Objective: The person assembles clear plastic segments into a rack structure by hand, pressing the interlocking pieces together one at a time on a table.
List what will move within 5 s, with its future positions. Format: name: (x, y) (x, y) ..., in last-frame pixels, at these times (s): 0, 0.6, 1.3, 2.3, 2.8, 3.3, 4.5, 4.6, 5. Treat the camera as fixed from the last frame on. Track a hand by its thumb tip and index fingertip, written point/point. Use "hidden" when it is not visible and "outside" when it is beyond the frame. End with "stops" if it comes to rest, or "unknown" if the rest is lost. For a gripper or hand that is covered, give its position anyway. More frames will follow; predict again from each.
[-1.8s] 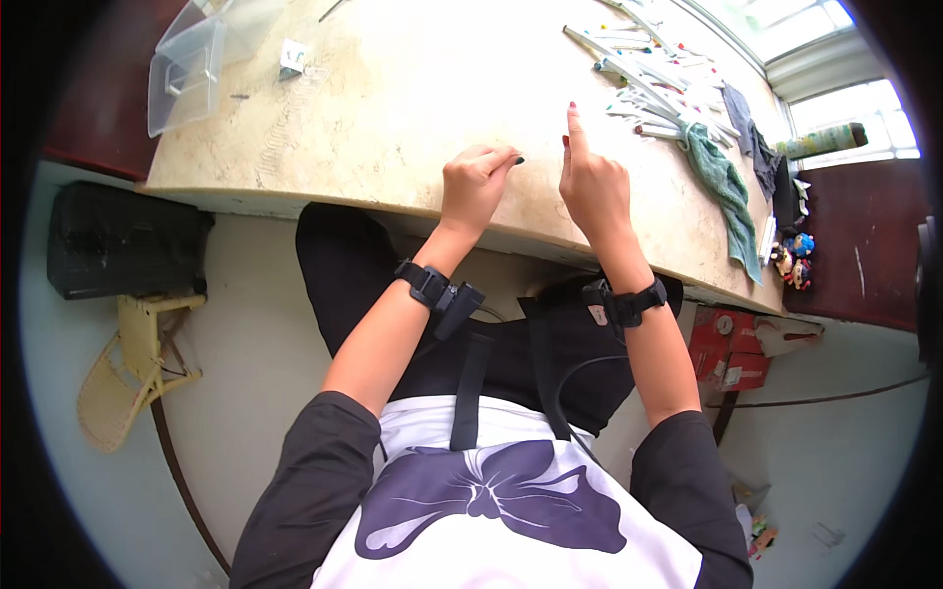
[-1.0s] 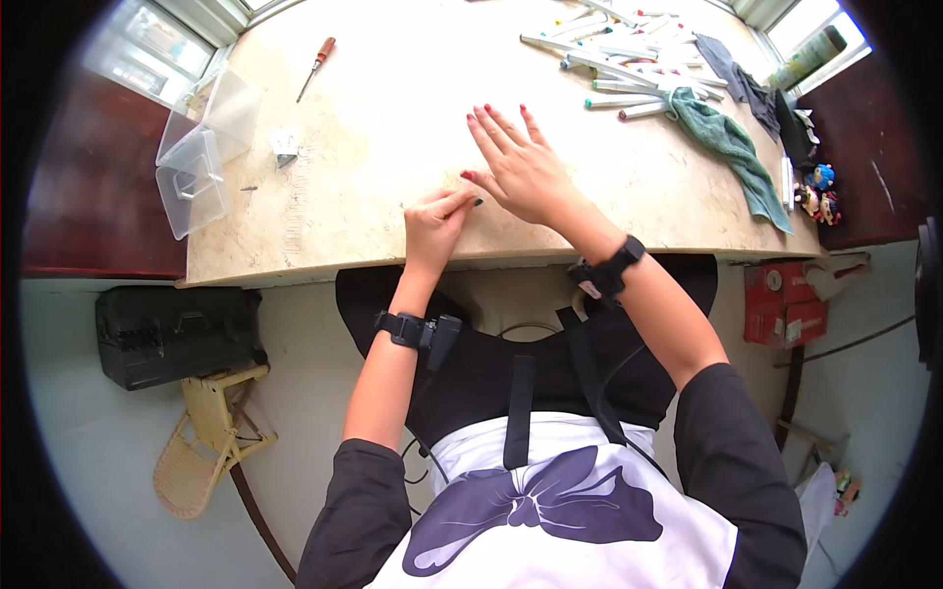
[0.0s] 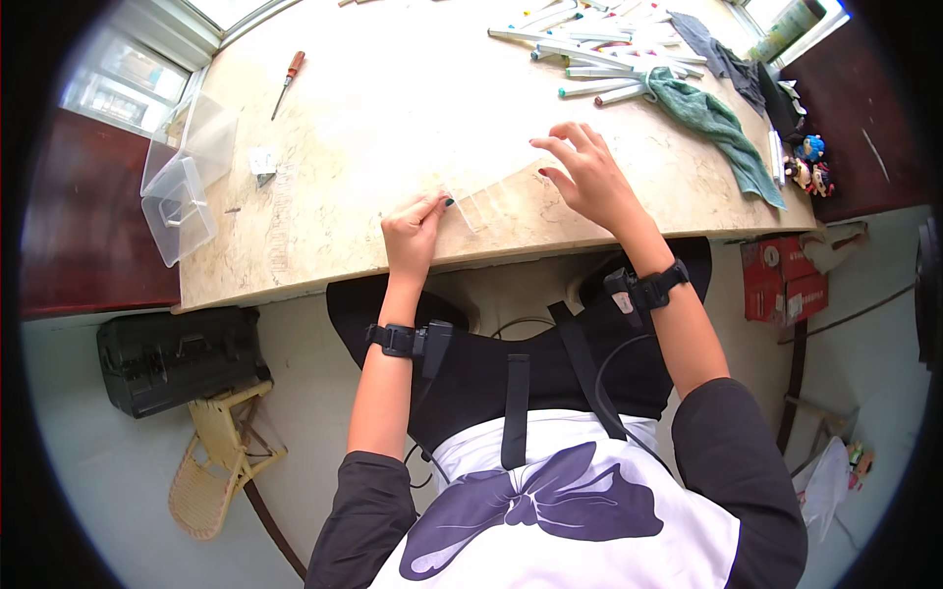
clear plastic grid rack: (498, 184) (496, 183) (470, 191) (516, 192) (497, 193) (482, 186) (482, 186) (482, 186) (479, 198)
clear plastic comb strip: hidden hidden hidden hidden (639, 155) (631, 151) (550, 286) (563, 246) (524, 192)
left hand: (440, 202)/(440, 190) (441, 199)/(440, 191) (397, 206)/(393, 194) (511, 151)/(512, 137) (458, 156)/(427, 113) (367, 189)/(358, 171) (520, 232)/(531, 232) (485, 201)/(487, 200) (437, 171)/(419, 149)
right hand: (548, 169)/(543, 147) (544, 146)/(549, 146) (529, 155)/(538, 151) (542, 200)/(540, 195) (550, 193)/(547, 189) (630, 161)/(644, 139) (556, 276)/(564, 234) (563, 241)/(568, 208) (519, 186)/(520, 161)

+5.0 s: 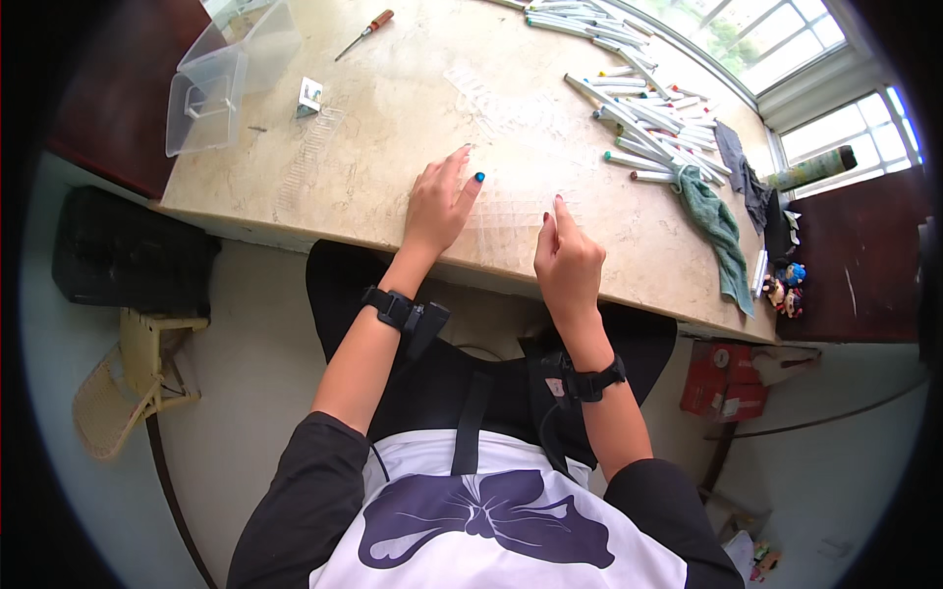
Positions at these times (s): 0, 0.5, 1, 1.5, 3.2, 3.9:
clear plastic grid rack: (510, 218) (503, 228) (502, 228) (495, 209) (531, 217) (531, 217)
clear plastic comb strip: (306, 156) (306, 156) (306, 156) (306, 156) (481, 316) (432, 303)
left hand: (479, 178)/(467, 151) (481, 180)/(471, 161) (481, 180)/(471, 163) (478, 181)/(470, 164) (432, 374)/(442, 375) (378, 332)/(361, 311)
right hand: (550, 221)/(558, 200) (545, 224)/(553, 199) (540, 220)/(565, 198) (493, 202)/(544, 146) (565, 308)/(580, 279) (506, 265)/(514, 258)

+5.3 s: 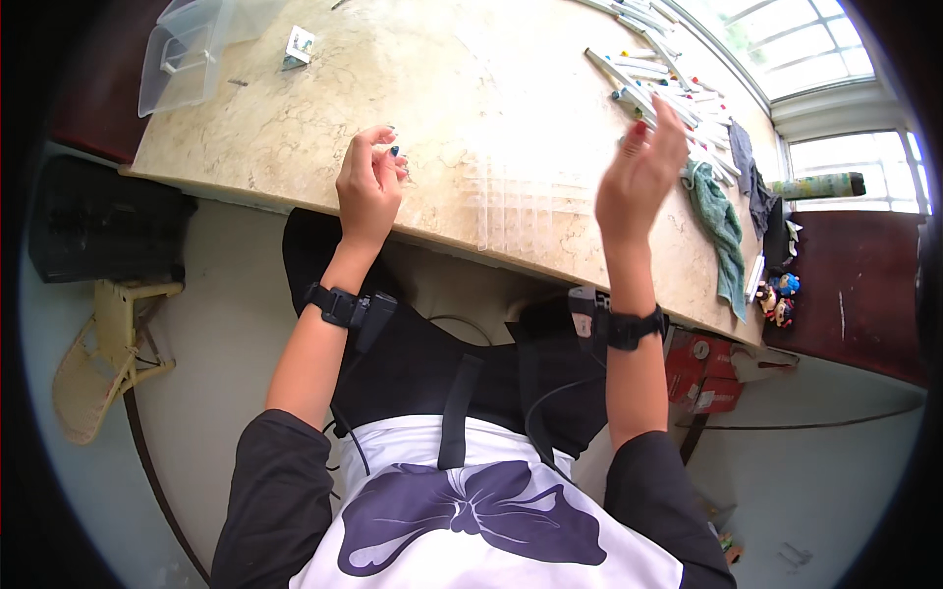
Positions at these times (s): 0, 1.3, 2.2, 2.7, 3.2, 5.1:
clear plastic grid rack: (533, 206) (533, 206) (549, 201) (541, 197) (538, 197) (525, 185)
clear plastic comb strip: (457, 155) (495, 151) (553, 188) (547, 186) (541, 185) hidden
left hand: (384, 154)/(390, 136) (396, 154)/(392, 131) (517, 202)/(514, 196) (503, 201)/(505, 194) (502, 201)/(504, 195) (447, 197)/(452, 192)
right hand: (629, 121)/(649, 99) (637, 165)/(638, 174) (598, 154)/(602, 164) (589, 150)/(596, 160) (582, 159)/(587, 167) (588, 111)/(593, 93)

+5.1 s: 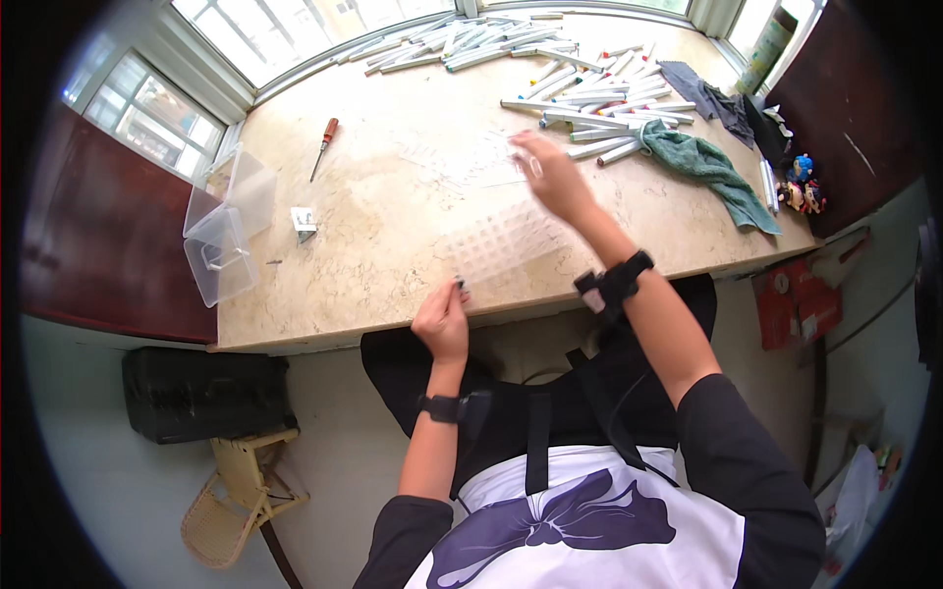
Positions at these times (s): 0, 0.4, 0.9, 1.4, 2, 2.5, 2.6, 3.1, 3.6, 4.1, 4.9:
clear plastic grid rack: (504, 243) (418, 292) (464, 257) (465, 257) (479, 260) (476, 268) (476, 268) (476, 262) (479, 258) (486, 256) (491, 251)
clear plastic comb strip: (508, 169) (548, 210) (573, 284) (589, 295) (509, 231) (507, 245) (507, 246) hidden hidden hidden hidden
left hand: (456, 282)/(458, 276) (383, 347)/(382, 342) (467, 300)/(465, 296) (400, 240)/(398, 236) (443, 237)/(432, 218) (443, 236)/(432, 217) (444, 235)/(434, 216) (440, 237)/(436, 217) (436, 237)/(434, 216) stops
right hand: (515, 159)/(512, 141) (556, 253)/(566, 215) (610, 285)/(609, 275) (618, 293)/(612, 284) (508, 212)/(510, 207) (504, 224)/(505, 221) (504, 228)/(504, 221) (449, 215)/(446, 167) (454, 189)/(458, 133) (474, 216)/(471, 177) (546, 149)/(548, 152)

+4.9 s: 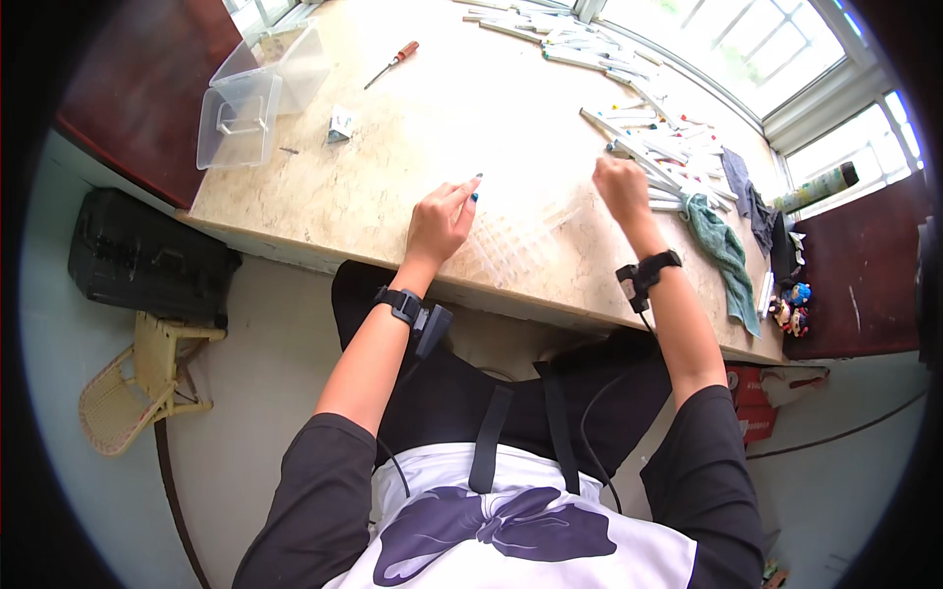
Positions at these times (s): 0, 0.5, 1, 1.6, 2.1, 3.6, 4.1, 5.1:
clear plastic grid rack: (519, 236) (505, 248) (505, 248) (505, 236) (596, 214) (572, 251) (567, 257) (572, 242)
clear plastic comb strip: (572, 203) (569, 302) (431, 317) (380, 295) (513, 261) (573, 240) (568, 246) hidden
left hand: (467, 199)/(477, 178) (461, 272)/(465, 233) (383, 368)/(399, 354) (335, 327)/(353, 311) (454, 258)/(454, 257) (532, 250)/(533, 243) (531, 252)/(531, 247) (520, 252)/(524, 246)
right hand: (603, 170)/(603, 173) (642, 299)/(635, 297) (544, 233)/(538, 233) (540, 206)/(540, 209) (651, 193)/(657, 199) (609, 211)/(616, 222) (606, 221)/(610, 226) (581, 183)/(595, 163)

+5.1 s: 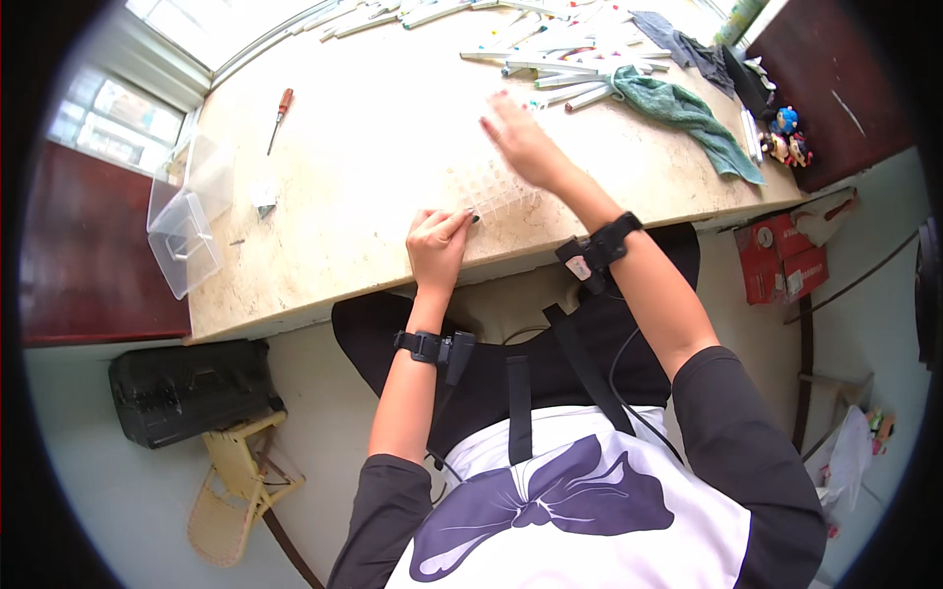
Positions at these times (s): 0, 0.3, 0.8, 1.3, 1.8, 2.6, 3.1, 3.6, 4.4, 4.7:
clear plastic grid rack: (508, 184) (511, 180) (494, 188) (478, 199) (436, 206) (447, 213) (452, 208) (458, 219) (448, 227) (448, 228)
clear plastic comb strip: hidden hidden hidden hidden (469, 108) (591, 220) (629, 211) (543, 197) (495, 198) (490, 207)
clear plastic comb strip: hidden hidden hidden hidden (443, 113) (544, 199) (563, 147) hidden hidden hidden
left hand: (467, 219)/(467, 212) (456, 214)/(455, 210) (523, 152)/(504, 109) (492, 175)/(463, 136) (357, 197)/(350, 182) (350, 201)/(366, 191) (359, 199)/(374, 190) (361, 196)/(380, 192) stops
right hand: (482, 125)/(493, 97) (565, 156)/(566, 158) (562, 199)/(561, 195) (595, 219)/(592, 210) (485, 118)/(491, 96) (606, 233)/(608, 222) (628, 189)/(624, 197) (538, 175)/(543, 174) (491, 184)/(489, 156) (487, 195)/(485, 167)

